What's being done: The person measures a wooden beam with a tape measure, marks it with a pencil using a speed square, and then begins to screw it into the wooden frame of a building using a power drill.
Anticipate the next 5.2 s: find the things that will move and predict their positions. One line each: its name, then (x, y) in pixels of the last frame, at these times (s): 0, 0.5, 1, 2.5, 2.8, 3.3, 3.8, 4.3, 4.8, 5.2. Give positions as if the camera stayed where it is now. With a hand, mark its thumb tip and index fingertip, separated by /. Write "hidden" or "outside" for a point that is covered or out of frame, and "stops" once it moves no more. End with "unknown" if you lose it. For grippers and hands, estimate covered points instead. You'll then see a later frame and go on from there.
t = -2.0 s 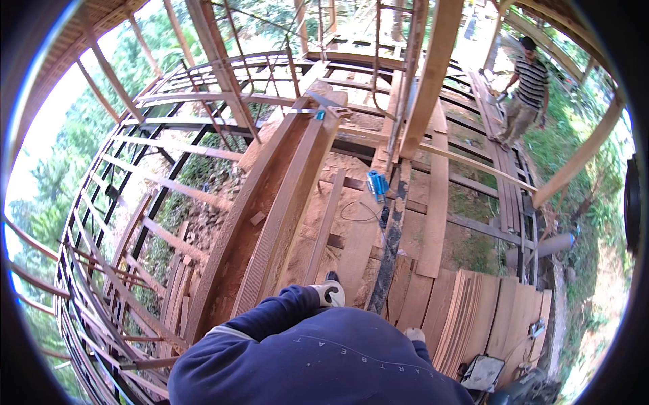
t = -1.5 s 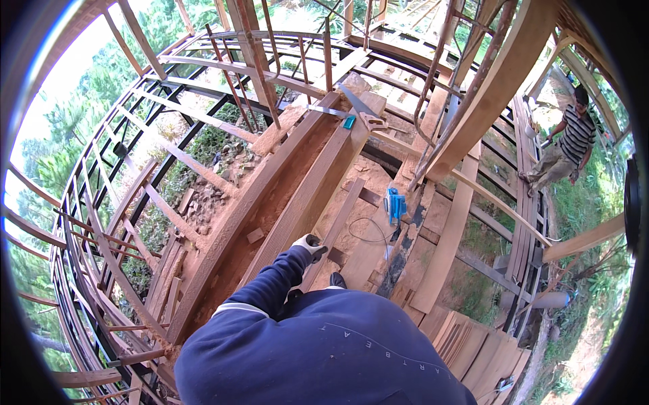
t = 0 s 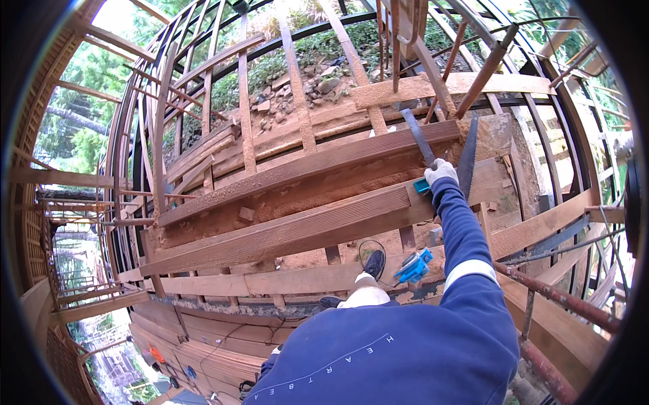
try square with teal handle: (423, 145) (428, 121) (319, 258) (143, 317) (136, 291) (147, 275) (144, 272) stops
left hand: (287, 348)/(287, 348) (297, 350)/(296, 352) (284, 302)/(284, 298) (154, 318)/(155, 312) (151, 301)/(153, 298) (161, 275)/(166, 275) (154, 274)/(157, 275) stops
right hand: (430, 170)/(436, 168) (433, 144)/(440, 135) (336, 233)/(328, 221) (150, 300)/(151, 300) (144, 274)/(145, 273) (147, 260)/(148, 258) stops

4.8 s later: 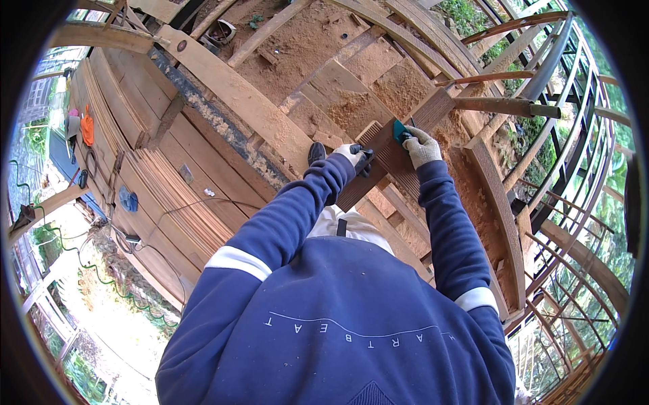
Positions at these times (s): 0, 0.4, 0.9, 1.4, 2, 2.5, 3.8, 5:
try square with teal handle: (379, 142) (380, 141) (384, 138) (384, 138) (379, 139) (373, 148) (378, 143) (394, 230)
long grooved wooden beam: (411, 185) (411, 185) (411, 185) (411, 185) (411, 185) (411, 185) (411, 185) (470, 261)
dark pencil: hidden hidden (447, 141) (440, 131) (399, 129) (384, 129) (393, 114) hidden
left hand: (369, 151)/(369, 159) (367, 151)/(368, 157) (371, 150)/(370, 158) (371, 151)/(370, 157) (373, 149)/(372, 157) (375, 151)/(373, 159) (373, 151)/(370, 161) (344, 142)/(361, 107)
right hand: (407, 141)/(403, 130) (406, 142)/(405, 130) (445, 149)/(452, 128) (445, 140)/(442, 123) (405, 134)/(400, 125) (384, 135)/(379, 133) (392, 117)/(388, 119) (401, 257)/(403, 249)

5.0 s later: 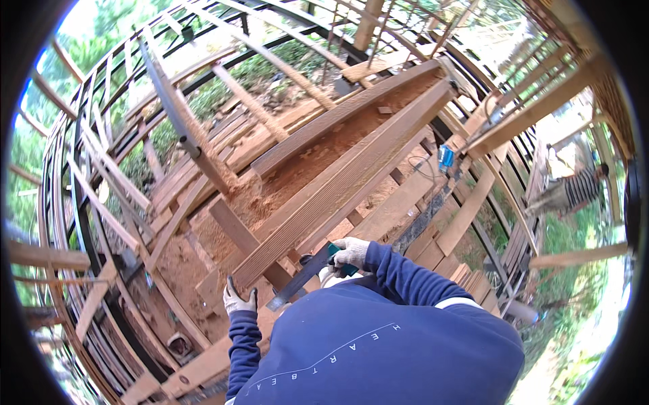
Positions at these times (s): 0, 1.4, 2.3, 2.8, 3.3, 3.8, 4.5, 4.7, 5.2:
try square with teal handle: (309, 271) (356, 274) (285, 310) (262, 294) (270, 292) (267, 287) (269, 285) (269, 285) (269, 280)
long grooved wooden beam: (340, 190) (324, 208) (283, 236) (282, 244) (297, 268) (286, 307) stops
dark pencil: hidden hidden (291, 297) (252, 282) (257, 284) (251, 283) (258, 278) (256, 277) (258, 273)
left hand: (254, 293)/(226, 279) (255, 283)/(233, 265) (253, 288)/(235, 267) (243, 266)/(253, 267) (255, 277)/(256, 275) (272, 269)/(269, 265) (275, 268)/(269, 269) (274, 268)/(268, 268) (275, 262)/(270, 263)
right hand: (335, 262)/(330, 260) (388, 285)/(385, 278) (305, 313)/(296, 303) (268, 292)/(265, 290) (276, 290)/(274, 287) (272, 286)/(266, 286) (281, 282)/(276, 281) (279, 281)/(273, 279) (281, 275)/(273, 274)

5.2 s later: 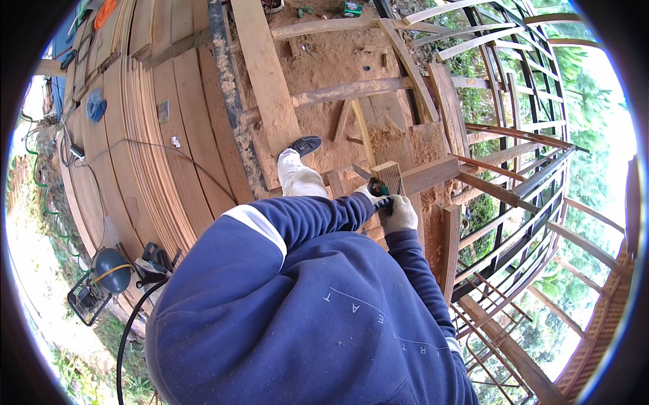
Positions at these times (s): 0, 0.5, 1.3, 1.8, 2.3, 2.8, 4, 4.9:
dark pencil: (399, 187) (420, 195) (376, 177) (378, 172) (369, 172) hidden (405, 177) (413, 187)
left hand: (388, 199)/(381, 186) (391, 199)/(385, 189) (394, 199)/(390, 191) (396, 200)/(393, 192) unknown
right hand: (385, 209)/(391, 201) (403, 214)/(411, 194) (384, 179)/(376, 171) (385, 173)/(378, 167) (372, 172)/(372, 171) (372, 174)/(373, 171) (404, 203)/(393, 180) (416, 188)/(414, 181)

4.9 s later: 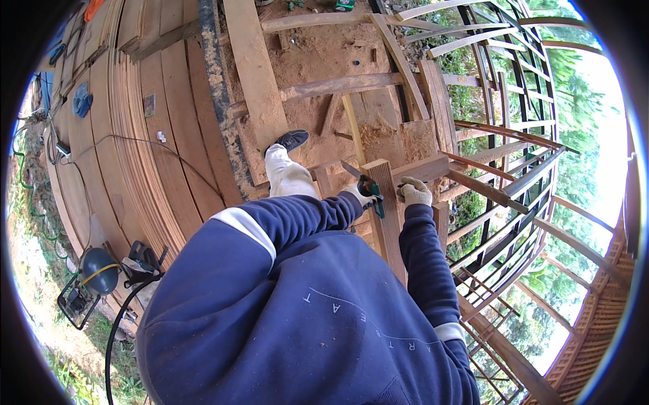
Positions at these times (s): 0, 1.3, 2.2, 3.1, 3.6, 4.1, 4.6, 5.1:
dark pencil: (403, 185) hidden (359, 164) hidden hidden hidden hidden (396, 188)
right hand: (406, 186)/(403, 179) (370, 188)/(363, 176) (362, 164)/(361, 163) (355, 164)/(359, 162) (361, 164)/(364, 161) (367, 162)/(367, 161) (369, 166)/(374, 166) (390, 215)/(393, 196)

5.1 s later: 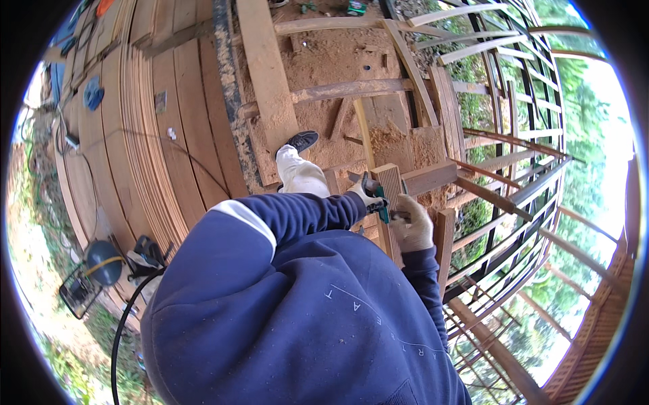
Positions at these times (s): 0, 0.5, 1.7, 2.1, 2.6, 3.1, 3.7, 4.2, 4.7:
try square with teal handle: (374, 189) (413, 226) (426, 253) (428, 250) (426, 248) (413, 215) (373, 190) (367, 189) (378, 186)
long grooved wooden beam: (391, 240) (391, 240) (385, 264) (382, 262) (388, 258) (409, 282) (411, 272) stops
dark pencil: (404, 190) (431, 230) (439, 249) (441, 244) (437, 236) (425, 209) (400, 188) (390, 184) (391, 184)
left hand: (383, 202)/(370, 174) (358, 132)/(360, 124) (334, 177)/(326, 177) (328, 172)/(326, 172) (337, 179)/(344, 173) (339, 173)/(342, 172) (357, 182)/(357, 181) (349, 197)/(355, 168) unknown
right hand: (397, 217)/(401, 198) (424, 265)/(428, 255) (424, 278)/(434, 262) (424, 269)/(436, 255) (422, 262)/(432, 249) (416, 235)/(423, 222) (392, 212)/(396, 199) (383, 210)/(387, 195) (382, 211)/(387, 194)

